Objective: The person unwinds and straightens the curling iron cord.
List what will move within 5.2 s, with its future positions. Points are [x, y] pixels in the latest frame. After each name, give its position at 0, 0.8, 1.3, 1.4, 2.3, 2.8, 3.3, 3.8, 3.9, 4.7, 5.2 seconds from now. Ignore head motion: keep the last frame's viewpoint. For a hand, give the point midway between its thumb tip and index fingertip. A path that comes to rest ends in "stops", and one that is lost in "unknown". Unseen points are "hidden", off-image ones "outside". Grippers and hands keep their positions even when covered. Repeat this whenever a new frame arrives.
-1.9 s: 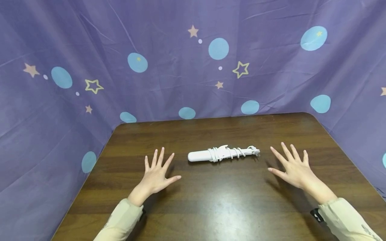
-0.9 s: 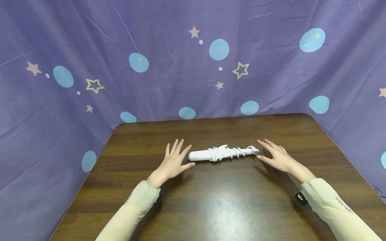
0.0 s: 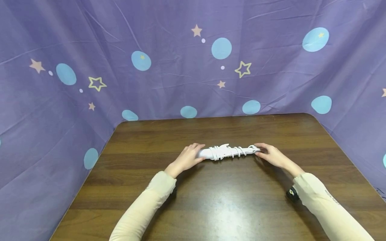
white curling iron with cord: [224, 153] [224, 153] [222, 154] [222, 154] [220, 163] [217, 164] [219, 166] [220, 167] [220, 167] [220, 170] [221, 172]
left hand: [201, 151] [202, 155] [199, 156] [199, 156] [193, 168] [190, 169] [191, 171] stops
right hand: [251, 149] [250, 149] [250, 149] [250, 149] [253, 162] [255, 160] [257, 160] [257, 160] [256, 160] [257, 162] [257, 165]

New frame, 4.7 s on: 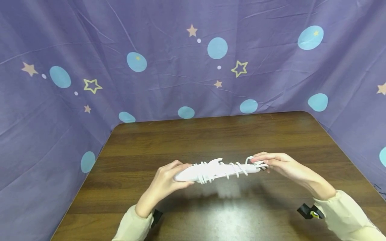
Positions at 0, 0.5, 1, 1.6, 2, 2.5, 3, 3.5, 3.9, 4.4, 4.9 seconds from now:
white curling iron with cord: [218, 171] [218, 172] [220, 177] [220, 176] [219, 178] [217, 178] [216, 170] [210, 159] [207, 158] [209, 163] [209, 163]
left hand: [188, 175] [188, 176] [190, 177] [189, 177] [188, 179] [185, 179] [185, 173] [180, 167] stops
right hand: [254, 162] [255, 165] [256, 176] [257, 175] [257, 179] [256, 177] [252, 160] [257, 154] [260, 158] [262, 143] [263, 136]

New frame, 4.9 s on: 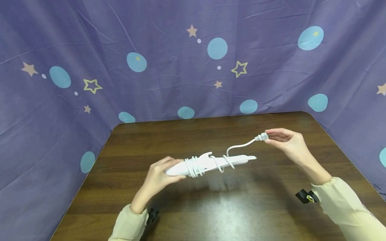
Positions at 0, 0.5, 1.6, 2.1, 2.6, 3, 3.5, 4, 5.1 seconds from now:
white curling iron with cord: [209, 164] [205, 156] [199, 155] [199, 157] [198, 157] [197, 154] stops
left hand: [179, 169] [175, 165] [171, 163] [171, 165] [170, 164] [169, 162] [167, 161] [167, 161] [170, 161]
right hand: [263, 136] [260, 144] [274, 137] [278, 124] [281, 128] [283, 139] [280, 155] [280, 164] [272, 163]

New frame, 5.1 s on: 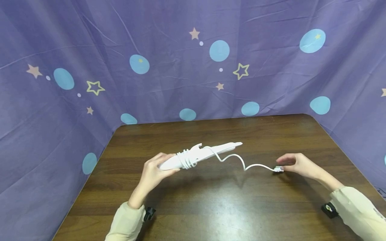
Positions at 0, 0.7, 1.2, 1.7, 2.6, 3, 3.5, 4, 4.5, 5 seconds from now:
right hand: [274, 165] [247, 160] [229, 163] [221, 163] [226, 156] [229, 148] [233, 143] [235, 146] [237, 159] [243, 156]

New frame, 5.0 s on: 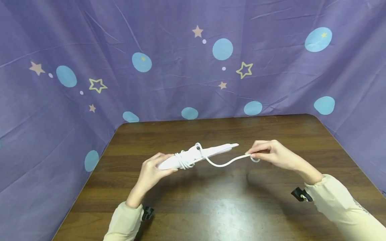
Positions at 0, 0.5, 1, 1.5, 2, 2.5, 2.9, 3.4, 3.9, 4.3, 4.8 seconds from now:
white curling iron with cord: [197, 155] [198, 161] [199, 162] [199, 162] [195, 156] [192, 154] stops
right hand: [245, 156] [247, 142] [251, 132] [254, 132] [256, 142] [259, 151] [262, 158] [264, 165] [264, 172] [263, 176] [261, 175]

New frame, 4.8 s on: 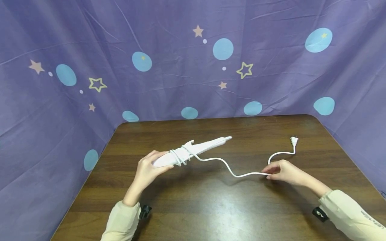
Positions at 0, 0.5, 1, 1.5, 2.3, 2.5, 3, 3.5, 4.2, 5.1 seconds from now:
white curling iron with cord: [192, 151] [193, 151] [194, 151] [195, 151] [198, 152] [198, 152] [199, 154] [200, 156] [201, 158] [196, 149]
left hand: [166, 160] [167, 160] [167, 160] [169, 160] [172, 160] [172, 160] [172, 162] [173, 163] [173, 164] [168, 158]
right hand: [261, 175] [248, 166] [234, 163] [223, 161] [217, 164] [217, 165] [222, 159] [230, 142] [235, 133] [233, 149]

